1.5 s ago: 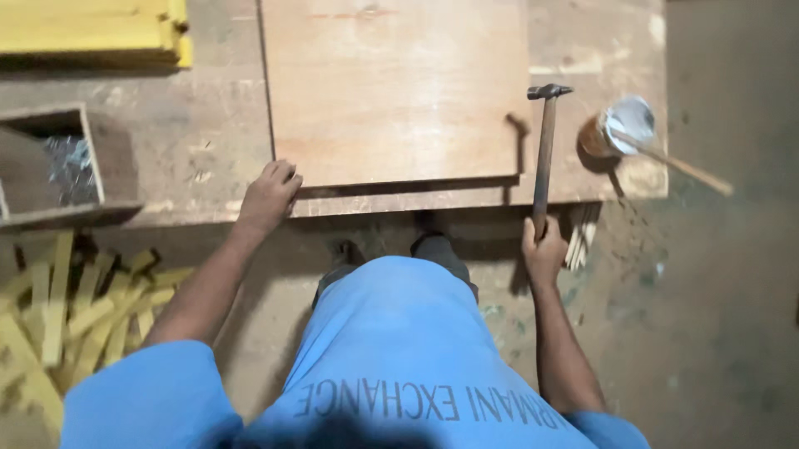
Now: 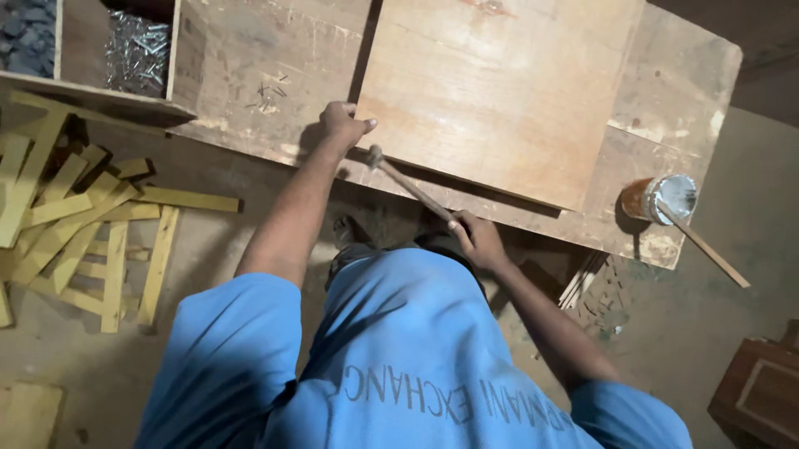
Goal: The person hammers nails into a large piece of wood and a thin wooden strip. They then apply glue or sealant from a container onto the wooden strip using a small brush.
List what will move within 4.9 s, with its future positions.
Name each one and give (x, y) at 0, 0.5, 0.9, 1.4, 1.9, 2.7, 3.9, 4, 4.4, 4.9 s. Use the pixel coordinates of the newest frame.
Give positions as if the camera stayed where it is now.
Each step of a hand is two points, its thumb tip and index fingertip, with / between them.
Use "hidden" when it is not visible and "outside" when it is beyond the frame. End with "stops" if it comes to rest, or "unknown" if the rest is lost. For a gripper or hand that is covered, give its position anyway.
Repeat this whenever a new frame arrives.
hammer: (418, 195) (491, 204) (684, 245) (725, 320) stops
square plywood panel: (493, 90) (493, 90) (493, 90) (509, 121) (524, 143) (671, 40) (455, 194) (456, 186) (551, 61) (591, 45)
left hand: (374, 122)/(353, 109) (357, 118)/(355, 109) (312, 194)/(318, 208) (384, 235)/(390, 232) (417, 228)/(405, 228) (366, 208)/(384, 205) outside outside outside/(110, 202) outside
right hand: (453, 223)/(453, 217) (485, 227)/(480, 231) (597, 233)/(596, 233) (617, 139)/(608, 138) (650, 117)/(621, 120) (687, 136)/(763, 70) (711, 121)/(643, 90) (705, 123)/(664, 95) outside/(793, 150) outside

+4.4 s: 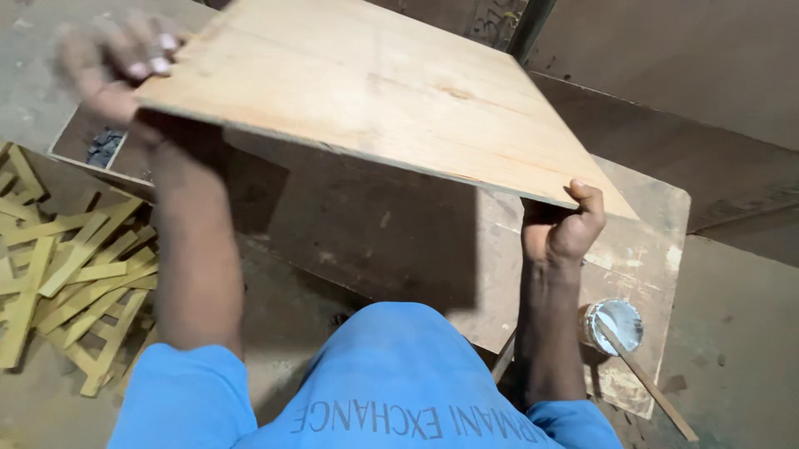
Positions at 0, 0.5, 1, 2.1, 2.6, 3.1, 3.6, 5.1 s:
square plywood panel: (381, 100) (445, 118) (480, 133) (433, 203) (444, 206) (450, 194) (431, 202) (431, 202)
thin yellow wooden strip: (507, 147) (507, 147) hidden hidden (429, 318) (417, 305) (407, 320) (498, 297)
left hand: (55, 23)/(131, 60) (231, 22)/(263, 39) (297, 99)/(318, 107) (354, 257)/(353, 257) (356, 294)/(358, 294) (345, 283)/(353, 274) (323, 288)/(330, 284) (382, 305)/(374, 297)
right hand: (576, 183)/(562, 158) (610, 166)/(588, 161) (628, 217)/(679, 230) (485, 298)/(473, 289) (468, 298)/(458, 293) (461, 284)/(452, 284) (521, 322)/(527, 321) (656, 383)/(656, 369)

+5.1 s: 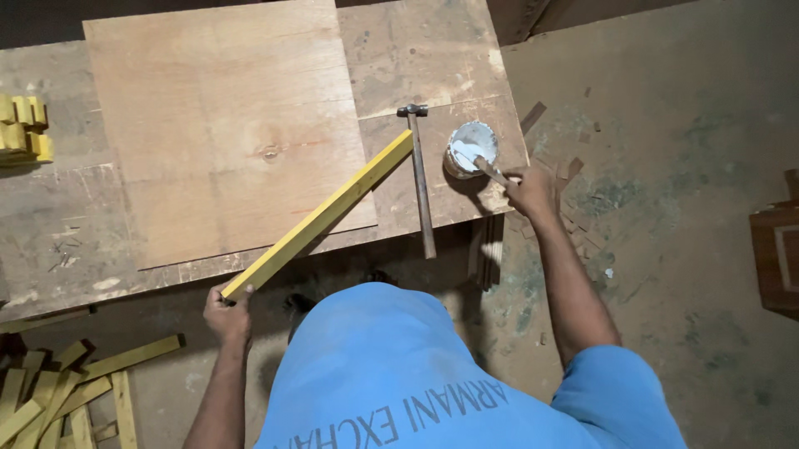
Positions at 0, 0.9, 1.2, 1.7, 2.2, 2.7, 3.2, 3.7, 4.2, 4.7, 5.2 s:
thin yellow wooden strip: (320, 216) (325, 203) (307, 198) (303, 224) (305, 217) (322, 222) (317, 216) (298, 214) (242, 222) (244, 224) (236, 234)
wooden glue applicator stick: (497, 176) (470, 205) (424, 222) (427, 239) (412, 251) (411, 250) (403, 250) (374, 243) (163, 326) (139, 332) (223, 274)
left hand: (250, 284)/(236, 283) (257, 272)/(245, 261) (250, 269)/(238, 253) (314, 293)/(300, 254) (333, 274)/(314, 253) (345, 299)/(337, 273) (342, 274)/(328, 250) (301, 261)/(296, 249) (173, 293)/(167, 273) (174, 301)/(167, 278) (144, 317)/(147, 292)
right hand: (509, 187)/(506, 174) (490, 228)/(491, 217) (449, 236)/(448, 229) (447, 252)/(460, 238) (434, 260)/(442, 247) (436, 256)/(443, 244) (429, 257)/(436, 245) (412, 257)/(415, 245) (299, 311)/(288, 297) (283, 315)/(270, 299) (324, 280)/(318, 262)

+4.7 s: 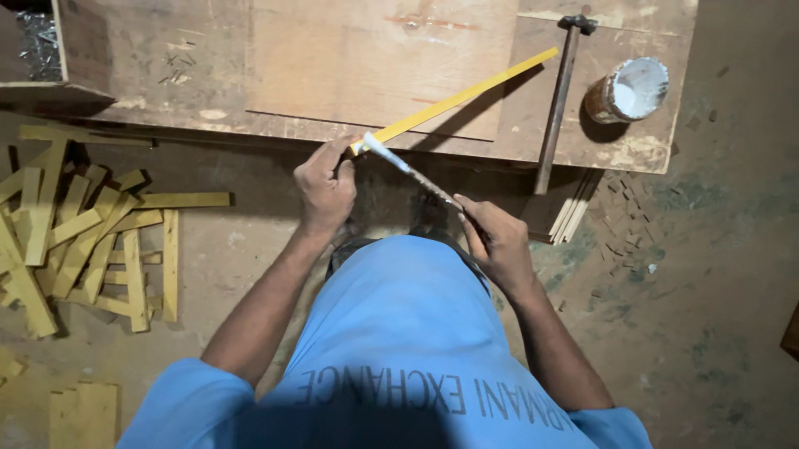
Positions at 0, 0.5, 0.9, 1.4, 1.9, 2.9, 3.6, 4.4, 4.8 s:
thin yellow wooden strip: (454, 101) (438, 110) (411, 135) (361, 137) stops
wooden glue applicator stick: (427, 185) (470, 153) (478, 158) (477, 158) (507, 150) (508, 139) (510, 128) (509, 142) (484, 135)
left hand: (346, 160)/(354, 133) (318, 167)/(332, 141) (282, 183)/(300, 159) (226, 180)/(239, 165) (239, 174)/(238, 165) (233, 177)/(236, 166) (225, 183)/(226, 167) (227, 173)/(227, 164) (231, 179)/(230, 163)
right hand: (462, 216)/(458, 194) (494, 193)/(495, 173) (498, 197)/(500, 177) (495, 196)/(500, 176) (513, 186)/(521, 170) (514, 179)/(517, 159) (503, 169)/(508, 152) (517, 175)/(519, 157) (482, 175)/(485, 156)

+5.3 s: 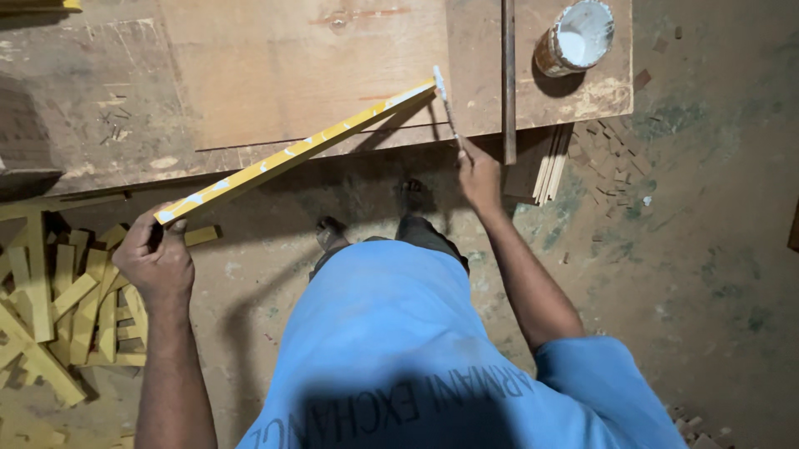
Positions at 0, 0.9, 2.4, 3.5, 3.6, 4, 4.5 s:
thin yellow wooden strip: (297, 151) (304, 147) (264, 150) (227, 152) (222, 156) (221, 162) (212, 167)
wooden glue applicator stick: (449, 115) (434, 115) (320, 162) (144, 226) (166, 208) (245, 201) (151, 217)
left hand: (176, 217)/(171, 205) (182, 216)/(175, 203) (175, 212)/(165, 196) (163, 210)/(154, 192) (163, 209)/(151, 191) (165, 207)/(151, 188) (155, 211)/(143, 194)
right hand: (460, 153)/(457, 133) (452, 163)/(447, 134) (374, 199)/(371, 175) (261, 250)/(245, 225) (267, 242)/(255, 213) (318, 228)/(312, 201) (261, 228)/(260, 208)

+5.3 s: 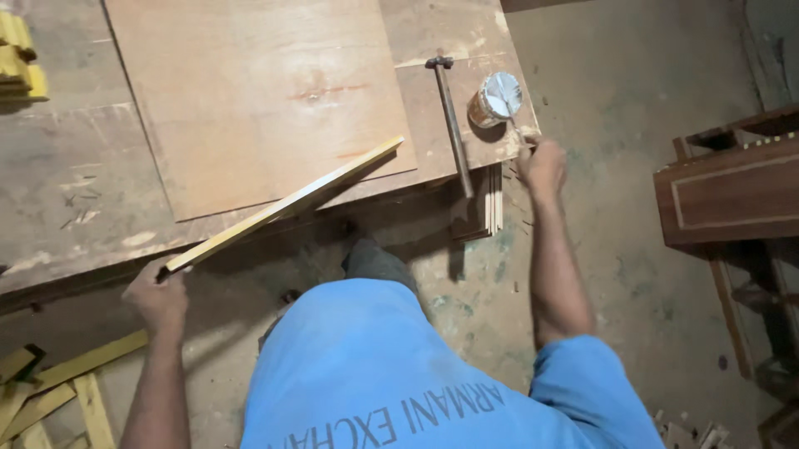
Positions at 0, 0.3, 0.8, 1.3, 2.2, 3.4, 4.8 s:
square plywood panel: (260, 90) (260, 90) (260, 90) (260, 90) (318, 103) (326, 113) (342, 110)
thin yellow wooden strip: (285, 206) (335, 195) (345, 189) (356, 199) (352, 198) (353, 202) (361, 197)
wooden glue applicator stick: (518, 131) (561, 111) (574, 111) stops
left hand: (179, 264)/(177, 255) (227, 246)/(221, 232) (234, 235)/(230, 226) (242, 233)/(237, 219) (226, 192)/(222, 196) (212, 193)/(209, 187) (227, 186)/(229, 184)
right hand: (521, 148)/(525, 137) (555, 117)/(554, 116) (447, 161)/(447, 142) (456, 182)/(457, 169) (451, 175)/(452, 162) (447, 174)/(452, 163) (441, 172)/(449, 157)

